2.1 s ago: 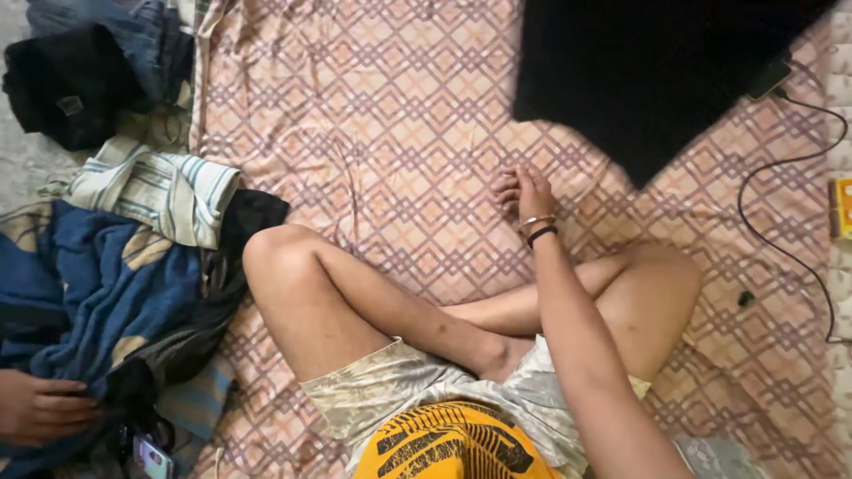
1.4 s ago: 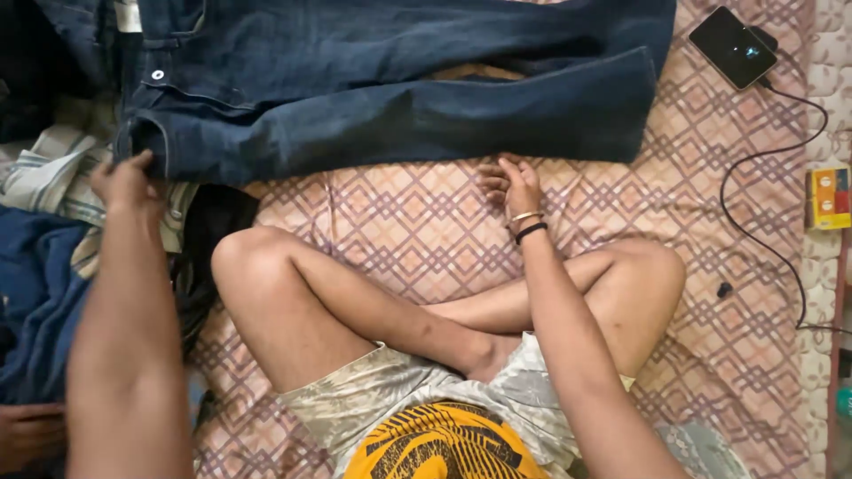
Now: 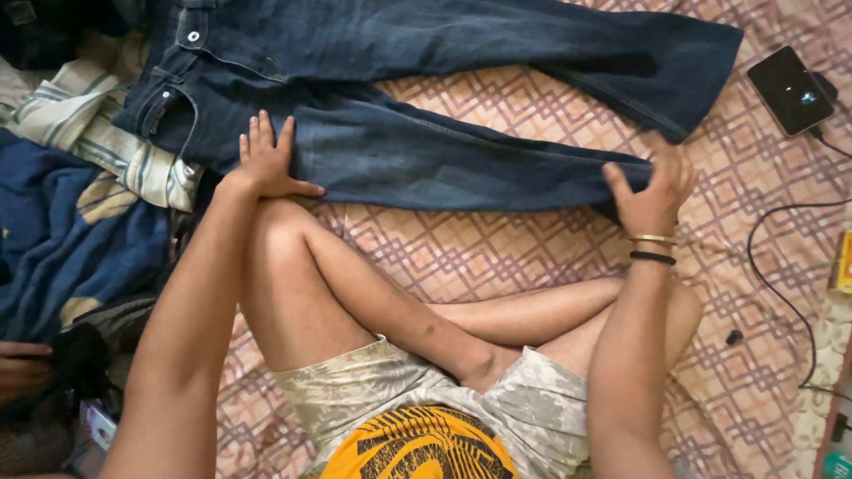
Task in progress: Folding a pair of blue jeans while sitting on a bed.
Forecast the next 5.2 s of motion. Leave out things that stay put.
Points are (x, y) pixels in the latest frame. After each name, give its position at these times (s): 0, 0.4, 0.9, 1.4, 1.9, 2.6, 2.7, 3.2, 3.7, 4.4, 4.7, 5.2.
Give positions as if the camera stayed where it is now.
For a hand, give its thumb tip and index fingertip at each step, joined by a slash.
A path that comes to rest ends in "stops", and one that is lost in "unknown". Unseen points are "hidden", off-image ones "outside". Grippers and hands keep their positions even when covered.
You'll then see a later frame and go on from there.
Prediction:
blue jeans: (379, 113) (381, 115) (380, 116) (376, 114) (384, 112) (400, 129) (410, 124) (424, 122) (435, 134) (400, 156) (395, 157) (392, 160)
left hand: (317, 194)/(283, 115) (296, 193)/(289, 122) (299, 200)/(291, 124) (320, 215)/(290, 126) (312, 140)/(291, 115) (354, 25)/outside (359, 14)/outside (359, 16)/outside outside (301, 177)/(284, 168) (253, 154)/(226, 155) (209, 132)/(200, 138)
right hand: (619, 165)/(654, 141) (611, 205)/(676, 174) (663, 202)/(698, 177) (699, 68)/(714, 57) (718, 170)/(719, 150) (708, 161)/(688, 161) (669, 166)/(688, 158) (676, 183)/(716, 166) (744, 147)/(728, 154) (639, 200)/(684, 187) (661, 217)/(668, 210) (657, 215)/(674, 219)

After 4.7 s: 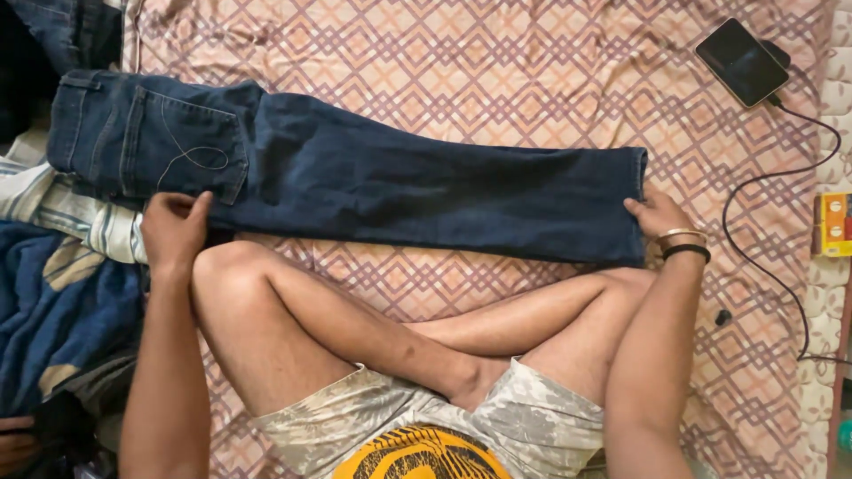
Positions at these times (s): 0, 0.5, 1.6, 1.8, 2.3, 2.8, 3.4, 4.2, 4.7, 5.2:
blue jeans: (353, 180) (350, 182) (394, 175) (394, 176) (394, 174) (389, 167) (363, 122) (399, 168) (412, 183) (408, 179)
left hand: (208, 197)/(182, 202) (162, 181)/(154, 187) (162, 217)/(171, 214) (165, 213)/(176, 211) (162, 217)/(164, 225) (124, 200)/(159, 184) (42, 160)/(62, 126) (147, 211)/(77, 194) (197, 185)/(175, 170) (306, 106)/(310, 95)
right hand: (625, 200)/(632, 192) (620, 198)/(639, 199) (661, 181)/(693, 172) (656, 181)/(693, 167) (668, 174)/(690, 181) (668, 185)/(699, 188) (745, 156)/(750, 158) (683, 165)/(700, 166) (692, 135)/(715, 130) (704, 138)/(725, 136)

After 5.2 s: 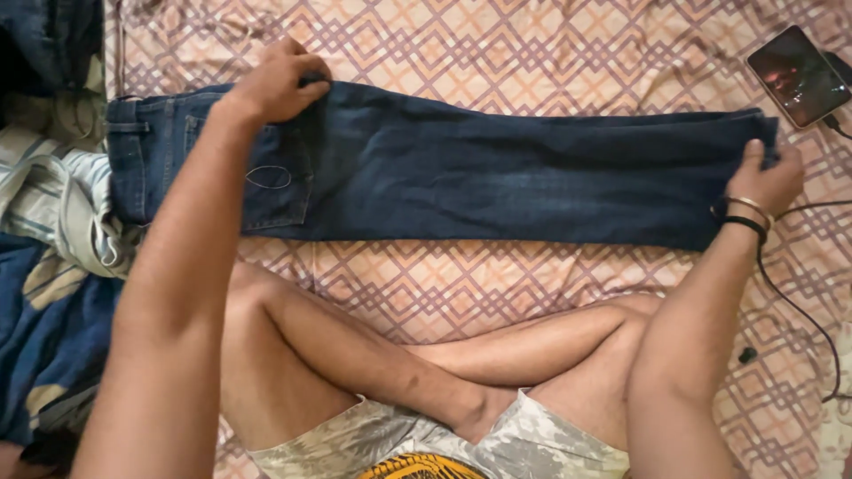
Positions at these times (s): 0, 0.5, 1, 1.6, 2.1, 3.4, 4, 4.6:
left hand: (324, 86)/(329, 73) (334, 86)/(330, 70) (336, 71)/(321, 68) (445, 218)/(462, 131) (388, 204)/(374, 122) (379, 183)/(367, 120) stops
right hand: (758, 147)/(783, 147) (751, 149)/(768, 151) (765, 137)/(770, 152) (537, 177)/(547, 150) (659, 164)/(704, 127) (628, 165)/(682, 141) (402, 180)/(423, 132) (654, 174)/(698, 142)

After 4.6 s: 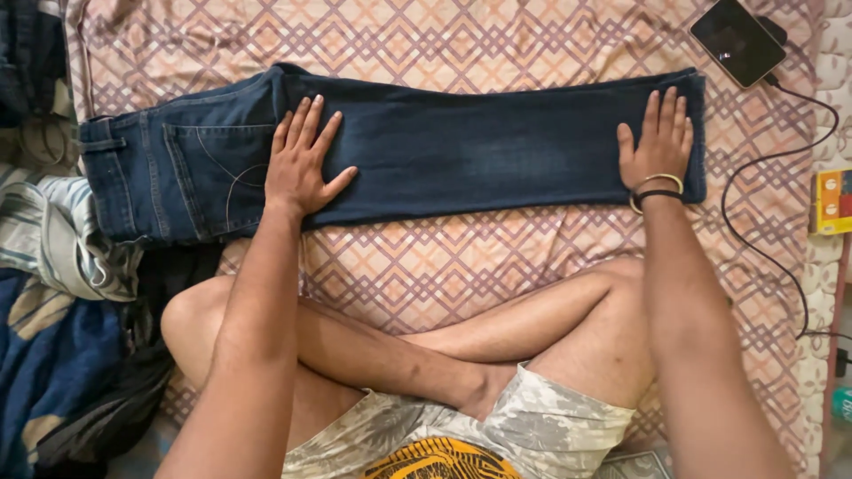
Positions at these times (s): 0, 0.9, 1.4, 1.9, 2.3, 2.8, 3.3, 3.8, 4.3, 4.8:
left hand: (356, 169)/(337, 112) (356, 164)/(340, 110) (356, 165)/(339, 111) (356, 165)/(337, 110) (393, 155)/(357, 99) (351, 183)/(345, 126) (335, 163)/(300, 96) (319, 118)/(309, 73) (295, 90)/(291, 83) (294, 105)/(295, 69)
right hand: (618, 127)/(654, 90) (438, 143)/(477, 96) (440, 139)/(472, 91) stops

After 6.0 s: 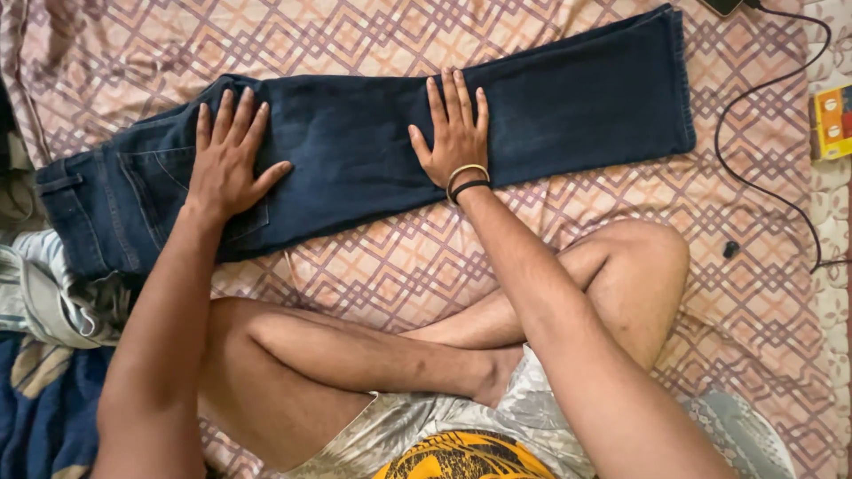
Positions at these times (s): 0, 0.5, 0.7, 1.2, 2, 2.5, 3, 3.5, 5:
left hand: (291, 165)/(263, 104) (273, 195)/(237, 115) (260, 227)/(211, 135) (269, 244)/(203, 143) (268, 245)/(201, 142) (269, 247)/(204, 142) stops
right hand: (413, 128)/(433, 77) (414, 127)/(434, 74) (413, 126)/(433, 72) (415, 134)/(438, 76) (598, 87)/(641, 47) (585, 77)/(630, 36) (553, 89)/(602, 56) (513, 102)/(562, 63) (521, 86)/(552, 53)

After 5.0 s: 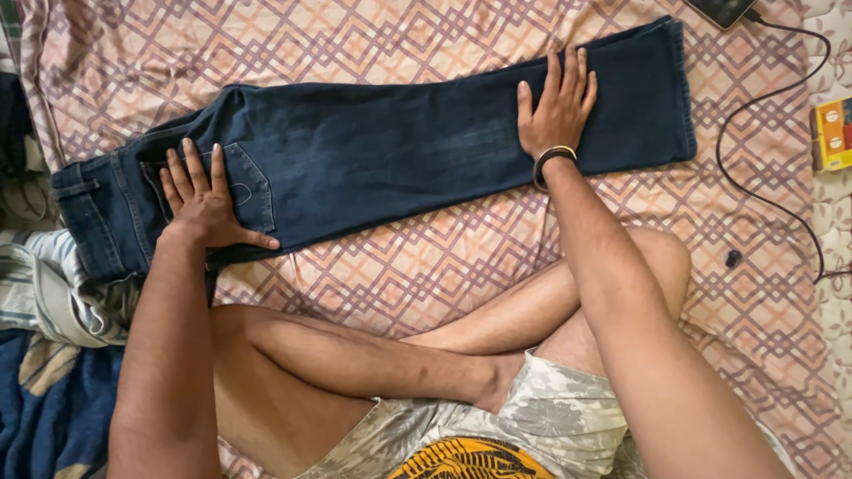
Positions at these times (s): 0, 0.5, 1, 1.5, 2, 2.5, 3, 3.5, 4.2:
right hand: (522, 83)/(552, 49) (527, 81)/(554, 48) (530, 80)/(554, 49) (531, 80)/(554, 49) (543, 71)/(552, 55) (557, 64)/(573, 53) (574, 63)/(587, 54) (578, 52)/(592, 48) (606, 93)/(653, 35)

